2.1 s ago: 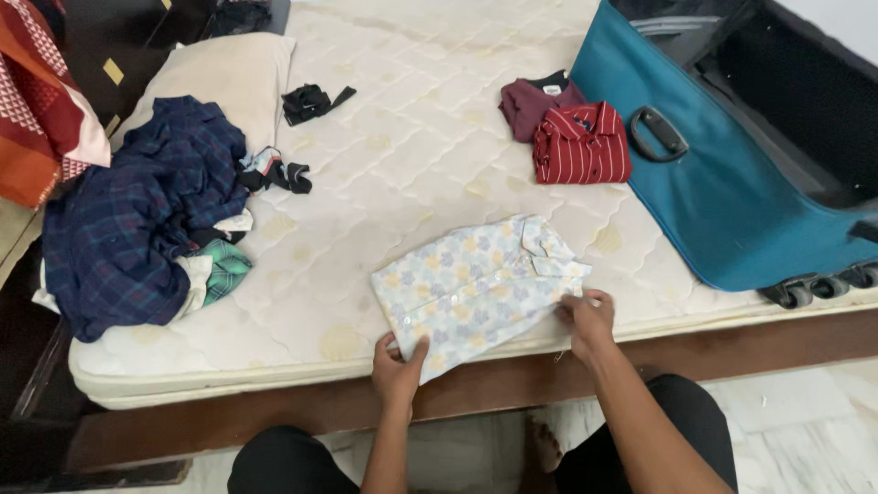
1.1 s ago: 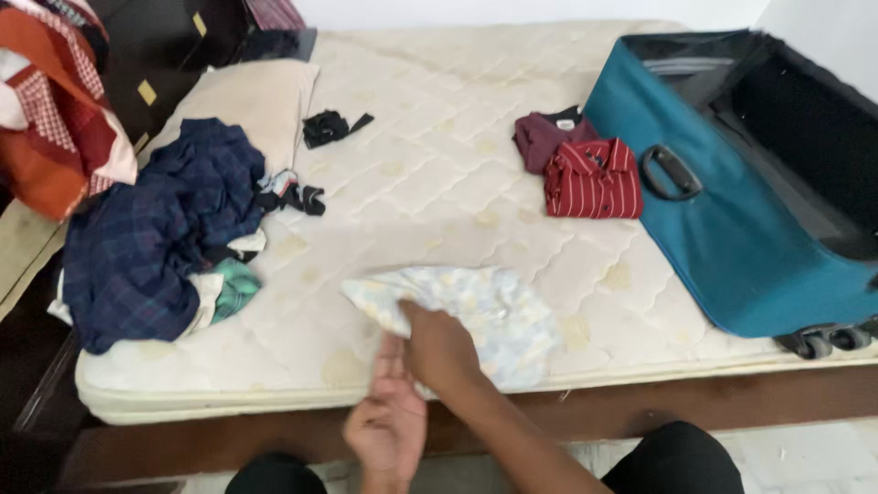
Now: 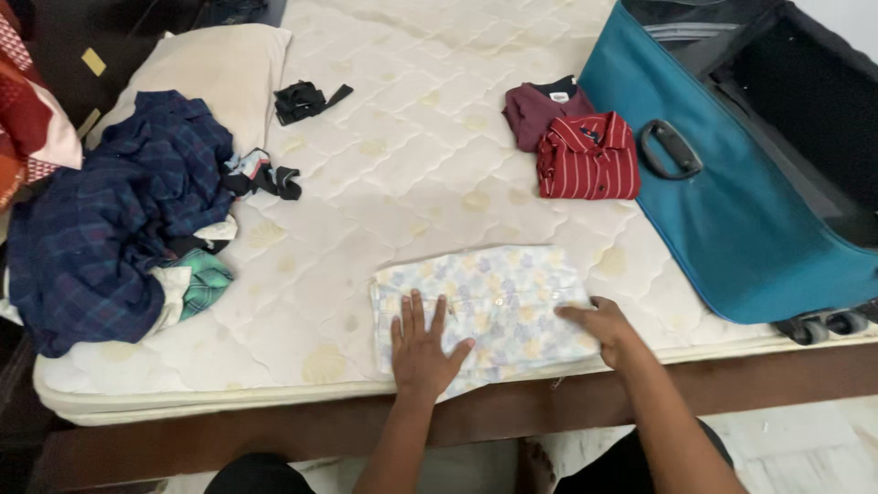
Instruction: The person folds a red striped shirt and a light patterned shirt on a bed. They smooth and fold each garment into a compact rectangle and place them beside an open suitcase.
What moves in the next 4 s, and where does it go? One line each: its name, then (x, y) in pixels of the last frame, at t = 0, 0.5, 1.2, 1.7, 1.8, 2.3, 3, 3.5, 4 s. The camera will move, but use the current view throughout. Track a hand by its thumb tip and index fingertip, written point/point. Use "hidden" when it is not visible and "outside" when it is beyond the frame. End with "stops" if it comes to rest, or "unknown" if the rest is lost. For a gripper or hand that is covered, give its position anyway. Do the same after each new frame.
light floral patterned shirt: (487, 316) (434, 312) (411, 316) (413, 307) (413, 307) (413, 311) (488, 309) (496, 315) (487, 314)
left hand: (473, 340)/(440, 295) (397, 287)/(411, 277) (399, 306)/(388, 272) (408, 287)/(394, 258) (408, 285)/(395, 255) (383, 314)/(355, 309) (402, 337)/(373, 330) (424, 331)/(413, 339) (435, 360)/(420, 360)
right hand: (557, 308)/(574, 302) (409, 358)/(425, 300) (411, 325)/(416, 283) (408, 286)/(418, 254) (408, 285)/(418, 251) (437, 324)/(443, 294) (575, 304)/(589, 309) (447, 393)/(459, 325) (538, 288)/(532, 282)

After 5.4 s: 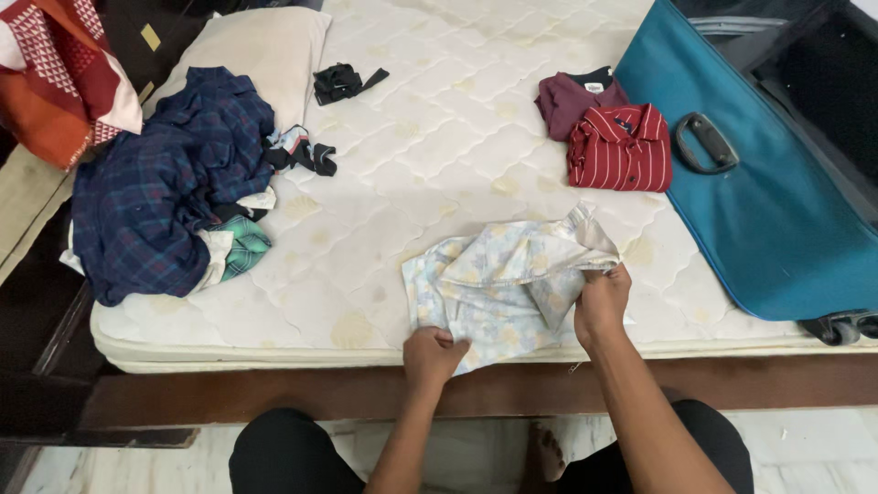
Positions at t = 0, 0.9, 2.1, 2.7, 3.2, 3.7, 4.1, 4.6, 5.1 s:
left hand: (469, 340)/(449, 338) (456, 327)/(456, 322) (441, 285)/(421, 289) (475, 272)/(460, 239) (435, 266)/(425, 265) (430, 257)/(425, 250) (421, 266)/(409, 259) (404, 281)/(399, 260) (494, 278)/(463, 242)
right hand: (583, 258)/(582, 244) (581, 261)/(580, 244) (442, 356)/(443, 311) (511, 274)/(532, 247) (510, 283)/(528, 253) (451, 303)/(449, 282) (454, 296)/(453, 288) (497, 280)/(498, 266) (582, 282)/(616, 271)

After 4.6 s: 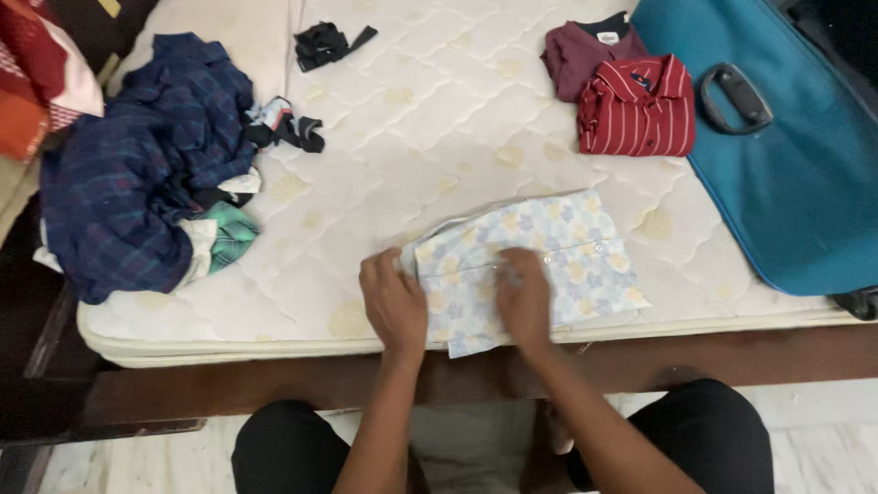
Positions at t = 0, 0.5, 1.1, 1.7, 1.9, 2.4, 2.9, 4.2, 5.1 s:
light floral patterned shirt: (521, 270) (519, 267) (472, 267) (448, 284) (451, 278) (454, 276) (453, 280) (519, 249) (571, 260)
left hand: (404, 275)/(397, 254) (501, 266)/(465, 228) (426, 251)/(454, 252) (420, 263)/(390, 241) (418, 253)/(393, 225) (448, 262)/(422, 231) (445, 262)/(427, 233) (492, 249)/(488, 239) (500, 272)/(511, 262)
right hand: (504, 270)/(505, 255) (596, 264)/(634, 250) (467, 317)/(467, 247) (442, 300)/(447, 251) (441, 294)/(454, 247) (442, 292)/(452, 247) (447, 252)/(460, 218) (645, 236)/(581, 231) (618, 270)/(614, 252)

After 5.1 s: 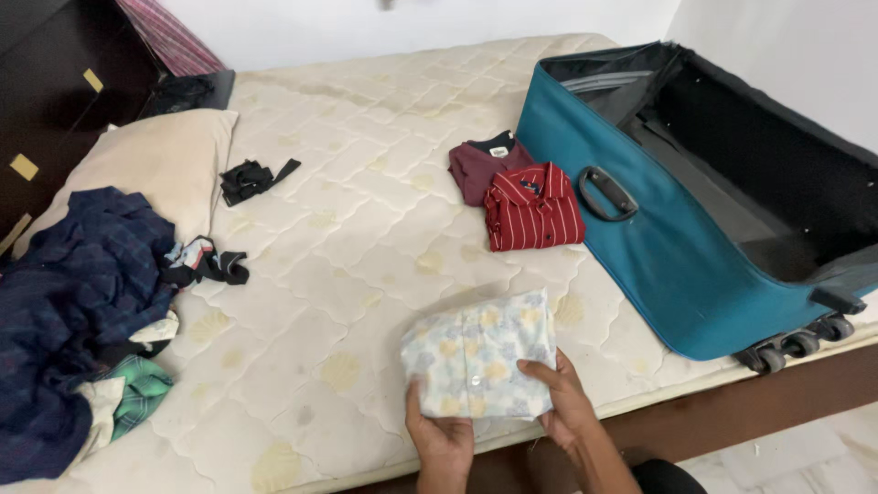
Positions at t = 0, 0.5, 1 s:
light floral patterned shirt: (480, 357) (498, 349) (579, 268)
left hand: (414, 379)/(429, 364) (457, 378)/(460, 364) (329, 359)/(362, 349)
right hand: (520, 363)/(519, 342) (514, 368)/(517, 352) (598, 287)/(596, 279)

